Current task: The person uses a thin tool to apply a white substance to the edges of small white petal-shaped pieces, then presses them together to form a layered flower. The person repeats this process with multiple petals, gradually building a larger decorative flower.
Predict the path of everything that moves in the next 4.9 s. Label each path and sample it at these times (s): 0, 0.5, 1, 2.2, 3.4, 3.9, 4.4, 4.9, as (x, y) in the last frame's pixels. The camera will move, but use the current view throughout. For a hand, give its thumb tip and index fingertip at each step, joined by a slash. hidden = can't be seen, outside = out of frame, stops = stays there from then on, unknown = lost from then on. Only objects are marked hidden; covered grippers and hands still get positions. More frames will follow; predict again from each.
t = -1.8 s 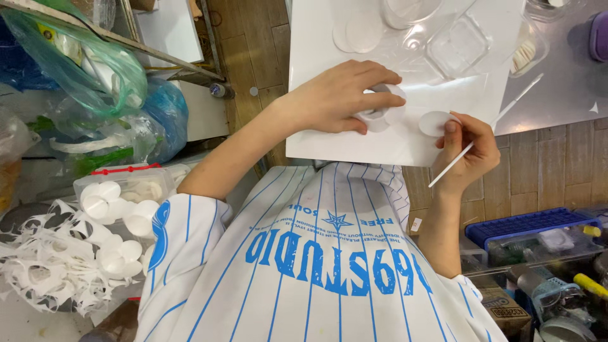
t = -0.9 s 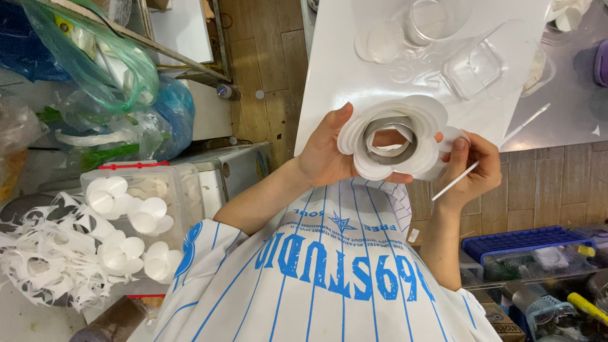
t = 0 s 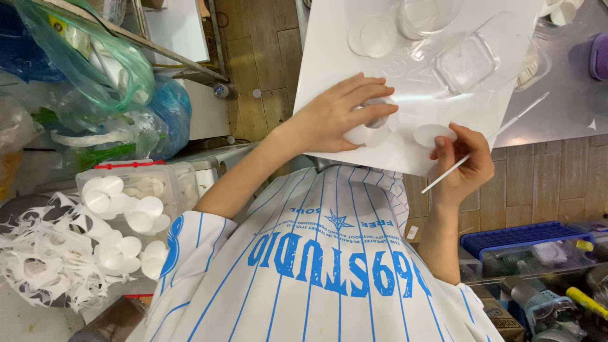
thin white brush: (485, 143) (442, 137) (422, 123) (423, 105) (427, 96) (420, 92) (513, 130) (563, 95)
layered white flower on metal ring: (374, 112) (378, 106) (371, 98) (370, 95) (372, 95) (371, 94) (379, 108) (382, 105)
round white petal: (433, 136) (384, 142) (366, 128) (372, 125) (373, 127) (371, 123) hidden hidden
left hand: (364, 146)/(404, 104) (364, 126)/(388, 104) (357, 115)/(346, 118) (363, 118)/(351, 122) (373, 115)/(365, 109) (373, 115)/(367, 108) (404, 117)/(411, 75) (401, 127)/(396, 73)
right hand: (439, 135)/(450, 129) (399, 137)/(415, 116) (380, 121)/(416, 83) (384, 105)/(405, 72) (383, 114)/(383, 89) (379, 112)/(382, 106) (532, 132)/(515, 109) (546, 65)/(545, 66)

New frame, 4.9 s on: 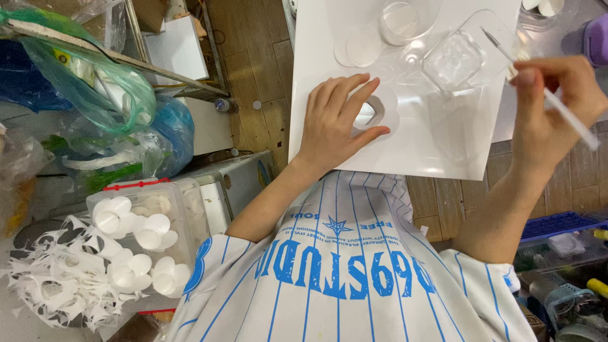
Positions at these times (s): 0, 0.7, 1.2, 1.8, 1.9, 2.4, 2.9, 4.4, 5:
thin white brush: (540, 89) (433, 162) (436, 149) (439, 157) (447, 145) (440, 139) (451, 130) (414, 95) (401, 102)
layered white flower on metal ring: (367, 112) (368, 110) (368, 108) (360, 102) stops
round white petal: hidden hidden hidden hidden (364, 39) (368, 32) (364, 39) (362, 102) (365, 119)
left hand: (386, 132)/(376, 81) (370, 134)/(374, 87) (377, 130)/(384, 88) (365, 87)/(369, 46) (366, 63)/(361, 22) (369, 58)/(368, 16) (363, 44)/(355, 21) (362, 113)/(348, 98) (359, 128)/(353, 123)
right hand: (520, 62)/(519, 63) (426, 155)/(424, 150) (431, 145)/(429, 144) (432, 152)/(425, 144) (448, 151)/(437, 125) (437, 142)/(429, 119) (464, 153)/(436, 119) (369, 112)/(393, 119) (381, 126)/(388, 132)

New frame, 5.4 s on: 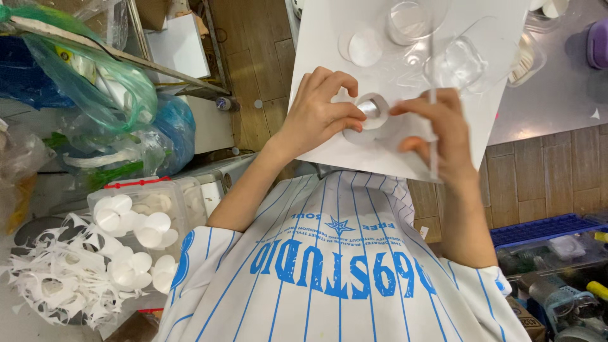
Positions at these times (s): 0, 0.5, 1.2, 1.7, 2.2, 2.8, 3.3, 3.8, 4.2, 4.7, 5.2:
thin white brush: (433, 106) (524, 75) (434, 164) (431, 172) (438, 157) (448, 109) (405, 101) (403, 100) (425, 93) (401, 122) (432, 110)
layered white flower on metal ring: (369, 111) (374, 110) (371, 106) (369, 115) (355, 102) (355, 102) (355, 102) (355, 102) (355, 102) (364, 114) (366, 114)
round white petal: (366, 48) (366, 48) (366, 48) (366, 48) (366, 37) (361, 79) (354, 112) (354, 108) (355, 107) (361, 129) hidden
left hand: (362, 131)/(358, 118) (365, 130)/(362, 121) (367, 131)/(359, 119) (368, 132)/(356, 120) (368, 58)/(364, 15) (358, 86)/(349, 64) (350, 110)/(337, 105) (351, 109)/(335, 106) (353, 118)/(343, 102) (354, 139)/(346, 128) (356, 142)/(357, 128)
right hand: (392, 144)/(402, 108) (523, 51)/(499, 69) (424, 151)/(419, 145) (422, 159)/(418, 152) (430, 149)/(429, 140) (407, 126)/(418, 119) (365, 110)/(391, 114) (363, 109)/(387, 114) (361, 118)/(387, 117) (368, 134)/(388, 147) (387, 146)/(399, 119)

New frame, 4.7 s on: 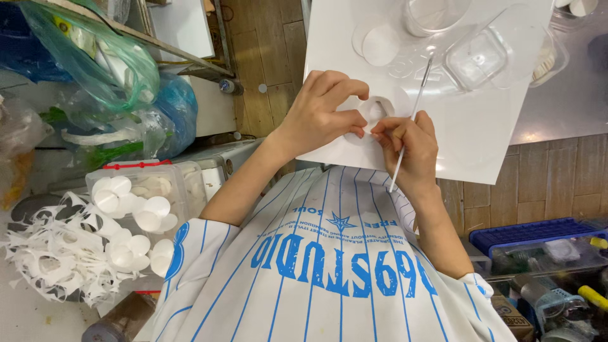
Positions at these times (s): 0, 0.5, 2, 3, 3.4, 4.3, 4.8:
thin white brush: (411, 122) (446, 111) (427, 161) (435, 158) (436, 158) (453, 157) (449, 154)
layered white flower on metal ring: (374, 112) (377, 113) (369, 98) (371, 109) (370, 109) (368, 103) (368, 103)
left hand: (362, 137)/(355, 126) (364, 140)/(367, 126) (364, 125)/(353, 113) (364, 131)/(354, 121) (359, 129)/(351, 121) (374, 65)/(369, 25) (378, 62)/(374, 21)
right hand: (376, 132)/(397, 147) (397, 146)/(410, 119) (412, 153)/(406, 142) (421, 144)/(418, 137) (421, 149)/(417, 144) (450, 143)/(445, 140) (447, 142)/(442, 138)

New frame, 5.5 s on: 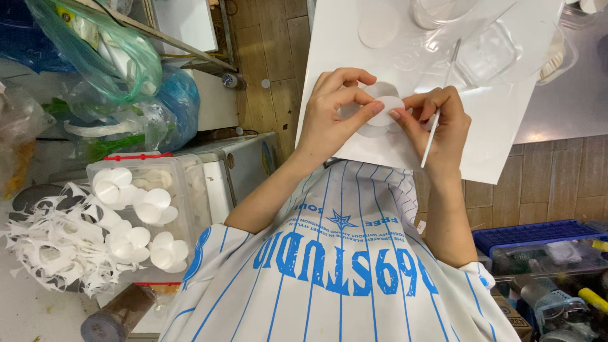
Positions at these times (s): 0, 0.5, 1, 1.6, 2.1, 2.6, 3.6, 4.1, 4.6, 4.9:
thin white brush: (441, 105) (436, 96) (436, 107) (429, 105) (429, 106) (435, 102) (575, 82) (452, 160) (448, 167) (444, 169)
round white petal: (385, 111) (384, 111) (384, 113) (385, 123) (382, 125) (385, 123) hidden hidden hidden hidden
left hand: (382, 108)/(376, 104) (380, 116)/(366, 109) (381, 122)/(375, 111) (381, 132)/(373, 124) (373, 129)/(365, 121) (373, 123)/(373, 112) (384, 130)/(373, 118) (382, 131)/(372, 116) stops
right hand: (395, 107)/(426, 114) (393, 104)/(420, 112) (389, 119)/(406, 130) (395, 127)/(409, 134) (396, 130)/(409, 134) (403, 124)/(410, 129) (586, 73)/(545, 66) (438, 145)/(441, 143) (433, 153)/(436, 151) (432, 155)/(433, 152)

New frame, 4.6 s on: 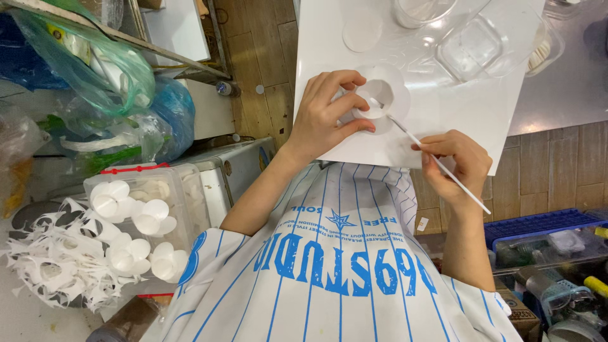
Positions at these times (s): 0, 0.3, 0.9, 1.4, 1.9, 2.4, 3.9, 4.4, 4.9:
thin white brush: (438, 163) (435, 165) (455, 155) (449, 162) (438, 170) (477, 158) (417, 109) (403, 103) (402, 105)
layered white flower on metal ring: (376, 99) (377, 99) (379, 105) (380, 105) (383, 102) (377, 103) (366, 129) (367, 135) (369, 134)
round white petal: (362, 30) (362, 30) (362, 30) (362, 30) (362, 30) (362, 30) (372, 130) (370, 129) (367, 128)
left hand: (375, 132)/(359, 112) (375, 133)/(360, 113) (371, 127)/(364, 116) (372, 129)/(365, 116) (385, 137)/(365, 115) (373, 90)/(356, 51) (372, 149)/(360, 99) (377, 156)/(364, 95) (380, 142)/(366, 93)
right hand: (423, 150)/(425, 148) (421, 152)/(422, 149) (437, 141)/(439, 141) (430, 147)/(432, 147) (425, 156)/(424, 152) (471, 147)/(477, 135) (377, 124)/(382, 112) (372, 121)/(375, 113) (370, 122)/(375, 115)

